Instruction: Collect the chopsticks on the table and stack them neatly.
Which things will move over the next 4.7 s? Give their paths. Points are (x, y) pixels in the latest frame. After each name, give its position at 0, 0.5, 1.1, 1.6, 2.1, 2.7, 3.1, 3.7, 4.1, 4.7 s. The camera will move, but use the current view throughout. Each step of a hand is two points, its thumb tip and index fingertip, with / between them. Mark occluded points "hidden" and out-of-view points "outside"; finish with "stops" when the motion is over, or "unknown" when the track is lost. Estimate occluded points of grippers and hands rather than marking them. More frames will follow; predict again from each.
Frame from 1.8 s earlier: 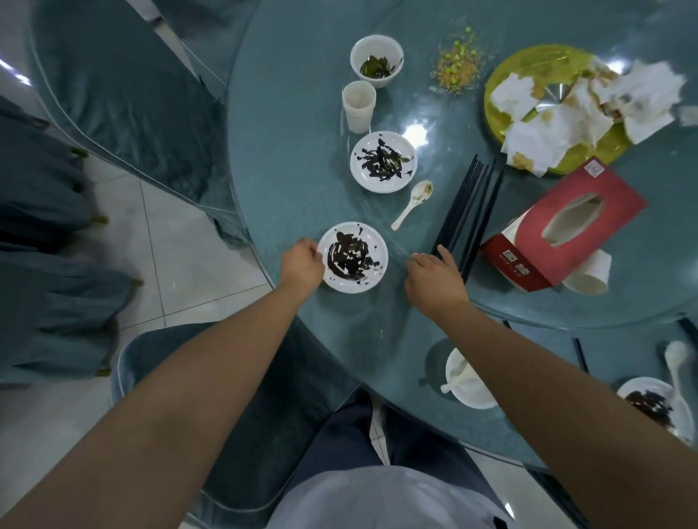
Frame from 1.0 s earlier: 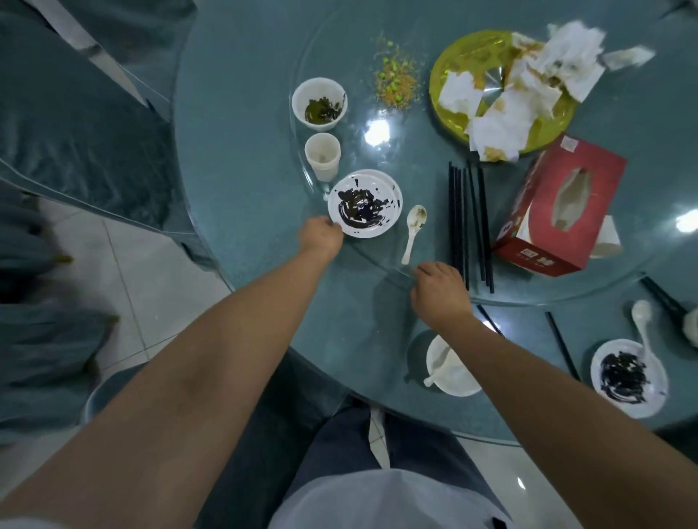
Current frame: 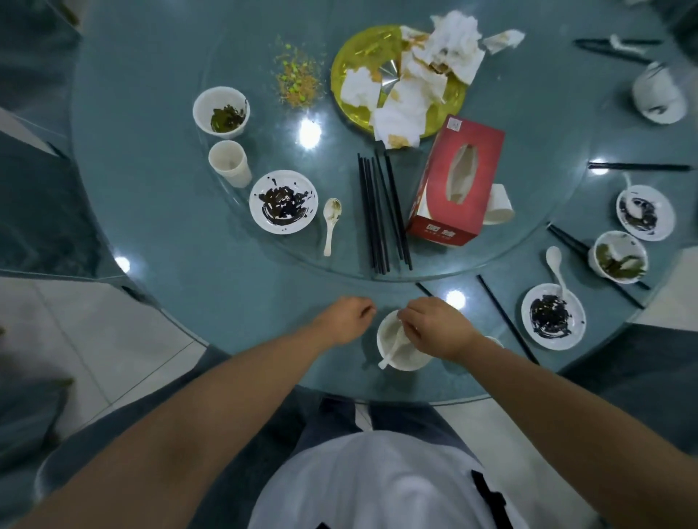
white soup spoon: (393, 349) (398, 342) (379, 294) (325, 222) (313, 214) (482, 224) stops
empty white bowl: (402, 341) (402, 341) (402, 341) (402, 341) (402, 341) (402, 341) (404, 335) (360, 271) (336, 213) (348, 199)
left hand: (371, 310)/(368, 319) (380, 323)/(380, 321) (335, 280)/(339, 282) (276, 268)/(282, 261) (272, 260)/(278, 237) (282, 267)/(288, 242) (298, 273)/(301, 248) (291, 264)/(298, 257) (259, 253)/(265, 223) (278, 272)/(289, 237)
right hand: (409, 326)/(407, 323) (412, 364)/(393, 353) (386, 311)/(379, 304) (335, 240)/(322, 225) (320, 226)/(310, 215) (356, 269)/(357, 266) (398, 308)/(385, 301) (382, 250)/(383, 258) (368, 206)/(367, 215) (378, 201)/(373, 208)

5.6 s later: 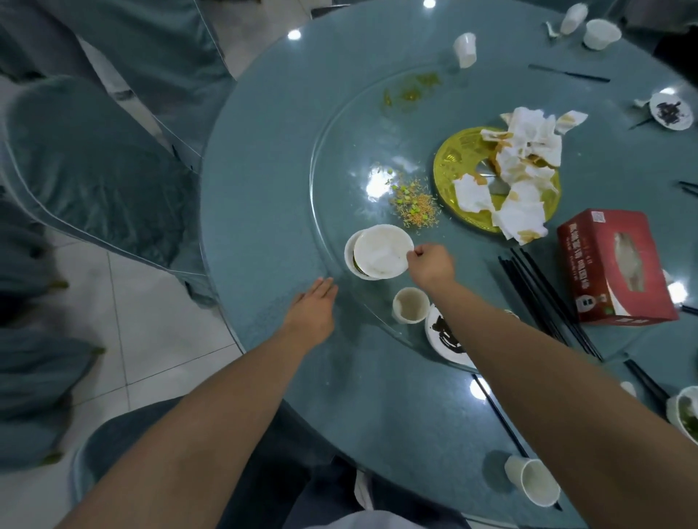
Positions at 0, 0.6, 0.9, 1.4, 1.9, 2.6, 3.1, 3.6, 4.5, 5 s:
empty white bowl: (383, 251) (403, 286) stops
white cup: (533, 480) (533, 480) (533, 480) (533, 480) (528, 476) (477, 339) (461, 334) (473, 329) stops
white cup: (410, 305) (410, 305) (410, 305) (410, 305) (410, 305) (410, 305) (410, 305) (455, 334) (456, 337) (463, 341)
left hand: (321, 311)/(333, 280) (354, 332)/(374, 301) (360, 338)/(382, 307) (417, 396)/(418, 387) (447, 430)/(454, 415) (402, 366)/(400, 359) (418, 362)/(423, 346) (458, 354)/(457, 316) (451, 353)/(438, 309) (445, 379)/(447, 374)
right hand: (414, 256)/(411, 267) (478, 295)/(478, 305) (552, 356)/(555, 368) (554, 457)/(556, 433) (532, 501)/(528, 453) (472, 356)/(479, 315) (457, 351)/(460, 315) (475, 343)/(478, 309) (468, 344)/(467, 303) (521, 347)/(520, 349)

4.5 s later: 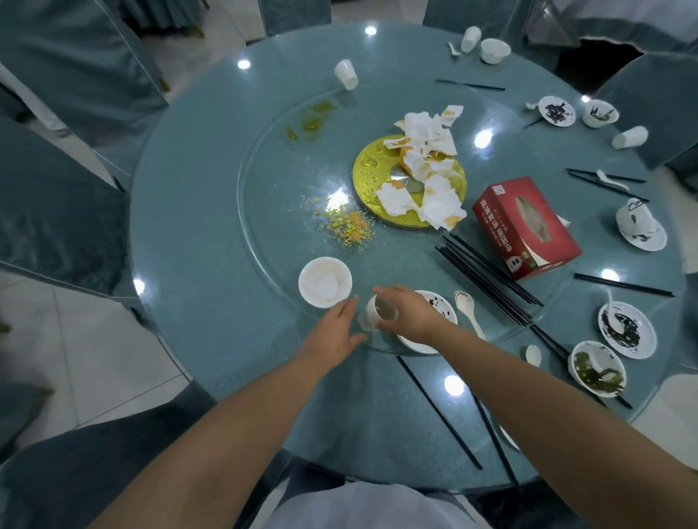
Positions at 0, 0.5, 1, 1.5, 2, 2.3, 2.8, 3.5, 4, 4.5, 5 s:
pair of black chopsticks: (465, 420) (465, 420) (470, 409) (451, 424) (437, 431) (416, 422) (423, 421) (545, 381) (515, 318) (465, 288) (460, 295)
left hand: (366, 335)/(354, 297) (363, 359)/(368, 356) (419, 398)/(430, 391) (402, 413)/(419, 407) (387, 413)/(398, 404) (370, 412)/(370, 407) (370, 403)/(367, 399) (471, 390)/(480, 368) (462, 395)/(470, 361) (439, 391)/(444, 373) (417, 392)/(428, 375)
right hand: (376, 324)/(375, 288) (422, 321)/(424, 323) (488, 419)/(485, 411) (496, 448)/(487, 433) (455, 438)/(457, 434) (420, 431)/(433, 422) (434, 439)/(438, 431) (548, 402)/(561, 410) (517, 328)/(520, 330) (486, 299)/(484, 292) (520, 341)/(515, 342)

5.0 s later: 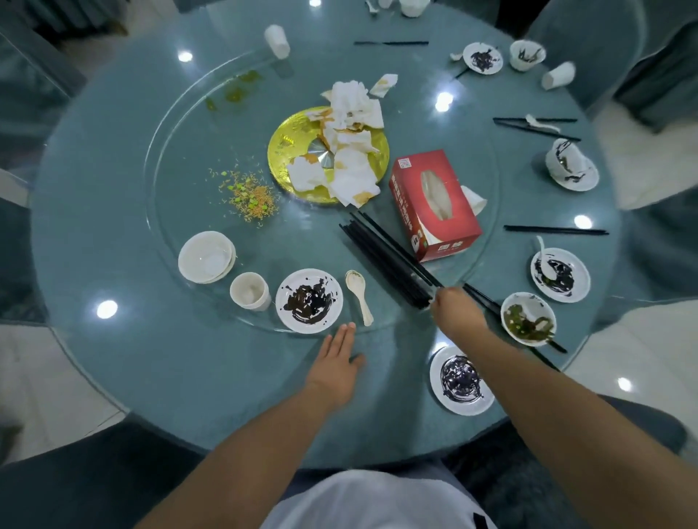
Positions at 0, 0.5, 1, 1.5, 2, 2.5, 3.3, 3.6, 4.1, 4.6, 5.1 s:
white sauce-stained saucer: (462, 380) (459, 380) (420, 384) (341, 319) (307, 301) stops
white soup spoon: (467, 327) (467, 327) (467, 327) (467, 327) (467, 327) (464, 326) (372, 290) (355, 288) stops
left hand: (344, 373)/(358, 354) (368, 379)/(375, 369) (352, 371)/(342, 373) (293, 351)/(288, 355) (292, 353)/(298, 344) (349, 364)/(354, 353) (310, 364)/(317, 351) (296, 372)/(301, 361) (294, 368)/(300, 359) (315, 348)/(321, 341) (404, 331)/(408, 331)
right hand: (444, 304)/(441, 306) (493, 388)/(497, 381) (455, 402)/(453, 400) (375, 331)/(372, 330) (388, 322)/(387, 327) (455, 338)/(463, 351) (379, 315)/(382, 324) (365, 310)/(372, 316) (362, 310)/(371, 312) (388, 308)/(391, 308) (512, 337)/(509, 345)

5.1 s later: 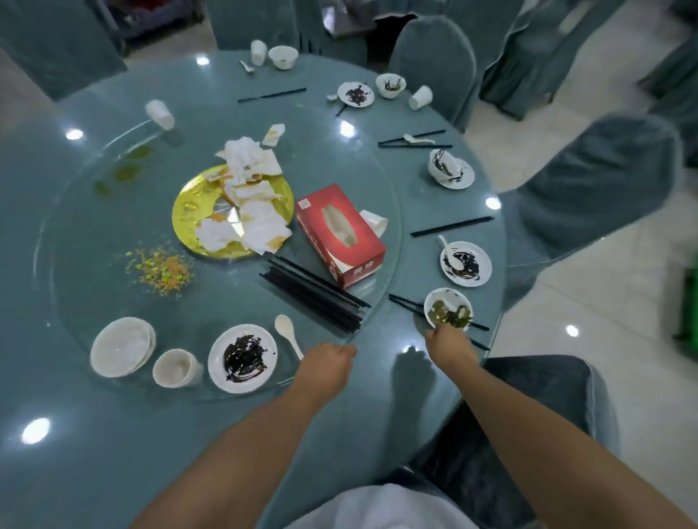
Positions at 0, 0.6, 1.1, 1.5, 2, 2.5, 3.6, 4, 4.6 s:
white bowl with green leftovers: (448, 310) (447, 312) (392, 311) (269, 298) (137, 327) (135, 352) stops
left hand: (341, 359)/(346, 358) (358, 370)/(362, 360) (318, 370)/(323, 358) (210, 355)/(217, 337) (51, 412)/(61, 395) (73, 405)/(83, 391) (615, 510)/(599, 518) (681, 428)/(668, 444) (621, 309)/(611, 307)
right hand: (435, 333)/(436, 341) (464, 334)/(458, 337) (417, 330)/(411, 337) (294, 313)/(291, 327) (153, 331)/(156, 342) (159, 334)/(157, 343) outside outside outside

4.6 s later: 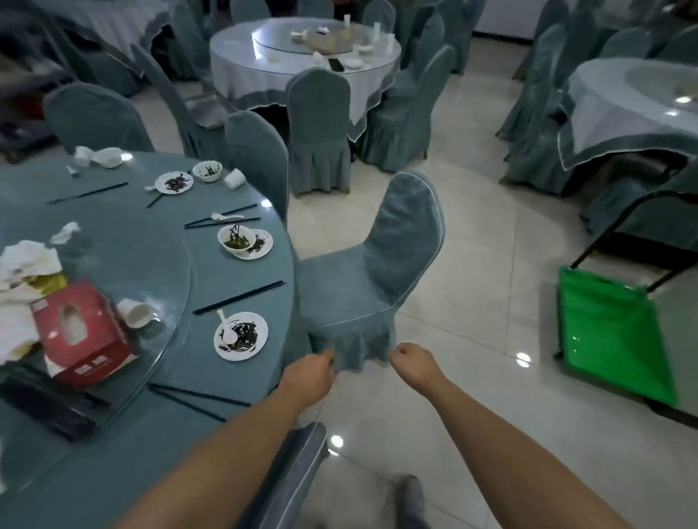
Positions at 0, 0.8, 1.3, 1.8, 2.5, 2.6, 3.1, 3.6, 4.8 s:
pair of black chopsticks: (194, 399) (194, 399) (194, 399) (194, 399) (189, 401) (187, 403) (194, 397) (174, 358) (124, 352)
round glass turntable: (22, 311) (22, 311) (22, 311) (22, 311) outside outside outside outside outside
left hand: (328, 367)/(327, 365) (244, 347)/(244, 351) (191, 397)/(197, 404) (200, 407)/(204, 420) (214, 411)/(208, 416) (214, 413)/(205, 418) (212, 408)/(213, 412) (186, 364)/(189, 366) (146, 363)/(148, 363)
right hand: (392, 353)/(397, 369) (301, 285)/(302, 286) (244, 294)/(243, 297) (194, 322)/(182, 330) (197, 321)/(167, 325) (198, 315)/(170, 319) (198, 312)/(174, 315) (203, 289)/(179, 296) (248, 291)/(243, 290)

